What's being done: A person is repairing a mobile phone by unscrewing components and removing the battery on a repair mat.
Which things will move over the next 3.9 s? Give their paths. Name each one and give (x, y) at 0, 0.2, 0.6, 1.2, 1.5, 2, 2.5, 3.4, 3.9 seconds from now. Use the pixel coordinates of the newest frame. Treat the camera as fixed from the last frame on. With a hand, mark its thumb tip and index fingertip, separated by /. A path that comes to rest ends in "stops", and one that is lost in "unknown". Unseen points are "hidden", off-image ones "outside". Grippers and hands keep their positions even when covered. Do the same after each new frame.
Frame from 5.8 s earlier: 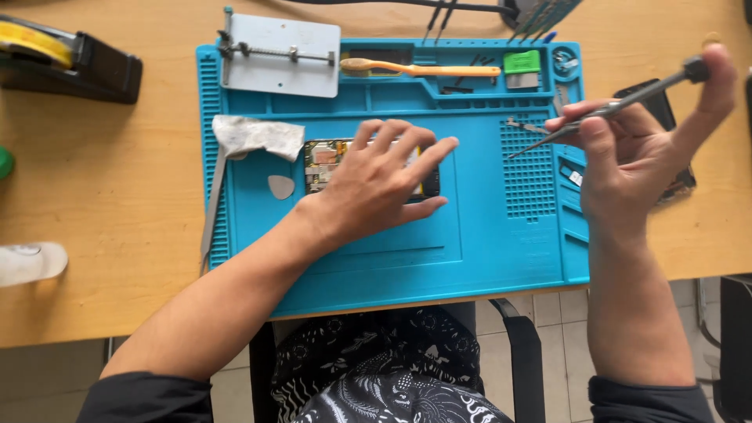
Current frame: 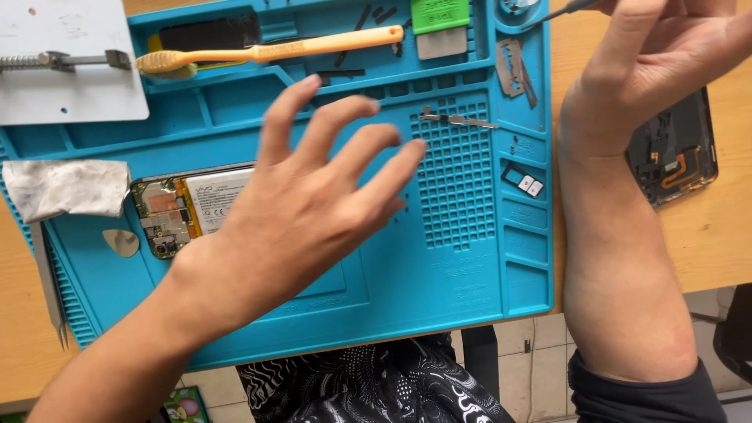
gray precision screwdriver: (578, 6) outside outside outside outside outside outside outside (570, 1)
left hand: (392, 180)/(412, 149) (335, 191)/(334, 181) (370, 265)/(326, 183) (390, 269)/(343, 184) (388, 278)/(360, 200) (392, 282)/(392, 221) (391, 281)/(399, 224) (490, 119)/(513, 133) (488, 114)/(505, 134)

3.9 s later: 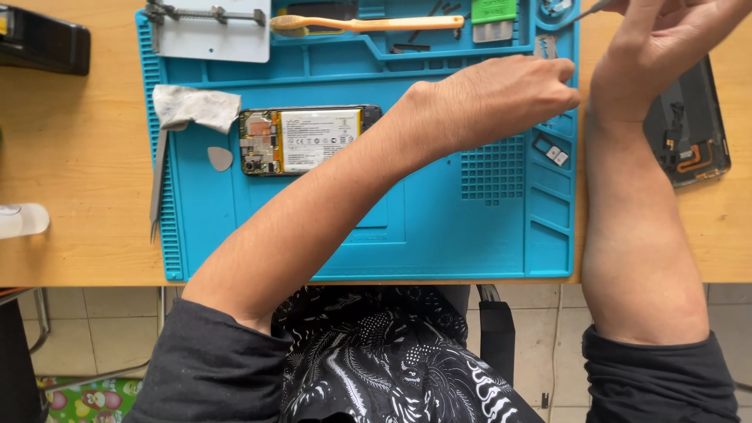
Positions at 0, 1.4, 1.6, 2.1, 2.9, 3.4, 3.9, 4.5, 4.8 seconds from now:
gray precision screwdriver: (602, 6) hidden (624, 3) outside outside outside outside (383, 6) (390, 40)
left hand: (529, 93)/(543, 108) (352, 169)/(374, 124) (360, 145)/(349, 155) (410, 149)/(425, 157) (561, 92)/(577, 102) (590, 90)/(586, 96) (357, 86)/(347, 98) (313, 95)/(316, 97) (329, 105)/(324, 105)

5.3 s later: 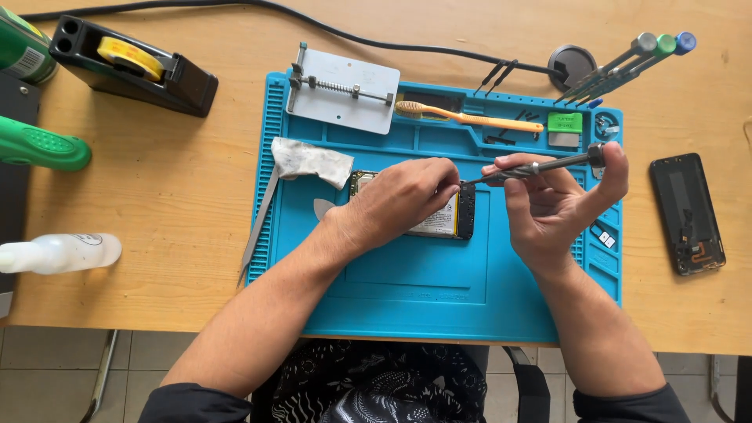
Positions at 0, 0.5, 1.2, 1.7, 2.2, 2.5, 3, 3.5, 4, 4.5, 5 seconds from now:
gray precision screwdriver: (537, 168) (527, 166) (542, 162) (550, 156) (544, 163) (547, 161) (542, 162) (564, 166) (563, 166) (582, 159) (538, 160)
opened phone with exposed battery: (414, 206) (414, 206) (414, 206) (414, 206) (414, 206) (414, 206) (414, 206) (414, 206) (414, 206) (413, 201) (401, 188)
left hand: (455, 188)/(450, 185) (455, 188)/(442, 192) (456, 240)/(457, 178) (466, 200)/(460, 186) (465, 196)/(460, 193) (465, 196)/(461, 194) (462, 193)/(461, 193) (468, 191)/(470, 179) (464, 185)/(459, 185) (460, 242)/(461, 159) (433, 226)/(438, 163)
right hand: (511, 175)/(599, 151) (505, 177)/(584, 146) (523, 170)/(601, 142) (530, 165)/(622, 129) (522, 169)/(615, 138) (527, 168)/(625, 137) (520, 170)/(616, 137) (537, 171)/(653, 155) (538, 170)/(652, 159) (560, 163)/(676, 153) (521, 166)/(598, 138)

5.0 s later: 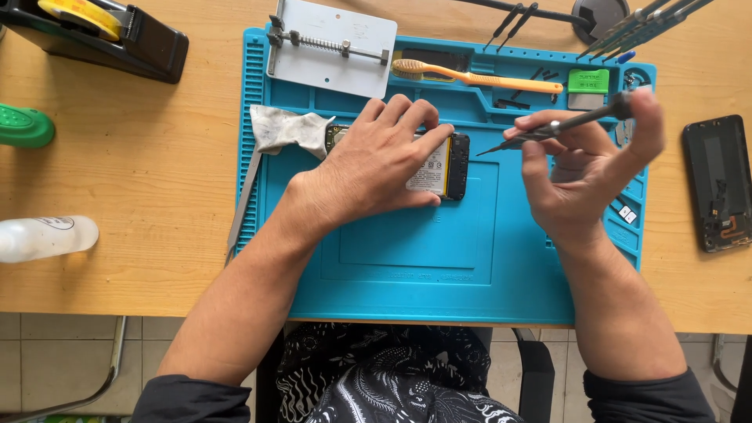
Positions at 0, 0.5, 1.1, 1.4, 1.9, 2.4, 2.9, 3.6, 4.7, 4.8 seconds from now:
gray precision screwdriver: (556, 128) (529, 133) (511, 140) (507, 139) (495, 138) (500, 139) (505, 133) (504, 131) (512, 130) (514, 128)
left hand: (434, 204)/(440, 133) (439, 206)/(443, 132) (442, 204)/(440, 137) (441, 204)/(439, 138) (433, 204)/(445, 140) (435, 202)/(443, 136) (451, 276)/(457, 306) (369, 321)/(377, 326) (425, 204)/(426, 131) (425, 204)/(426, 131)
right hand: (535, 136)/(633, 100) (506, 145)/(578, 108) (492, 154)/(545, 120) (476, 157)/(540, 120) (482, 145)/(509, 98) (482, 155)/(520, 114) (485, 150)/(521, 115) (489, 141)/(535, 99) (491, 142)/(556, 92) (489, 145)/(560, 92)

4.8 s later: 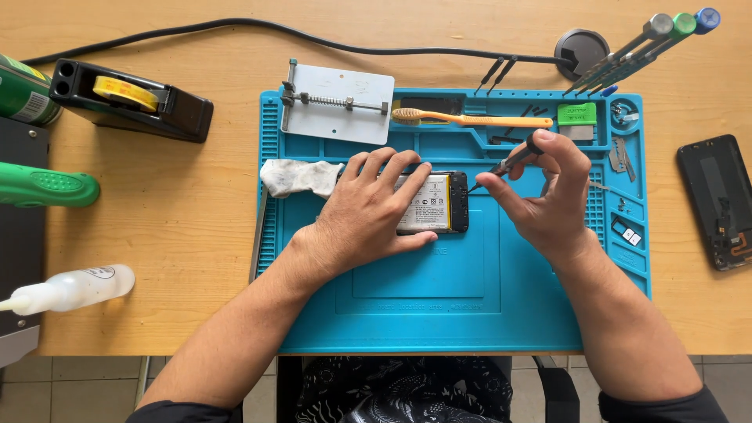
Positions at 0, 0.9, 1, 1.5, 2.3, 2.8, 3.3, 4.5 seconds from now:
left hand: (430, 236)/(426, 170) (430, 236)/(426, 171) (430, 236)/(426, 171) (430, 236)/(426, 171) (430, 236)/(426, 171) (430, 236)/(425, 171) (355, 145)/(320, 87) (379, 158)/(366, 109)
right hand: (485, 180)/(544, 132) (493, 176)/(532, 131) (490, 177)/(532, 134) (477, 186)/(526, 141) (490, 182)/(530, 140) (489, 184)/(529, 140) (488, 184)/(519, 150) (484, 181)/(527, 135)

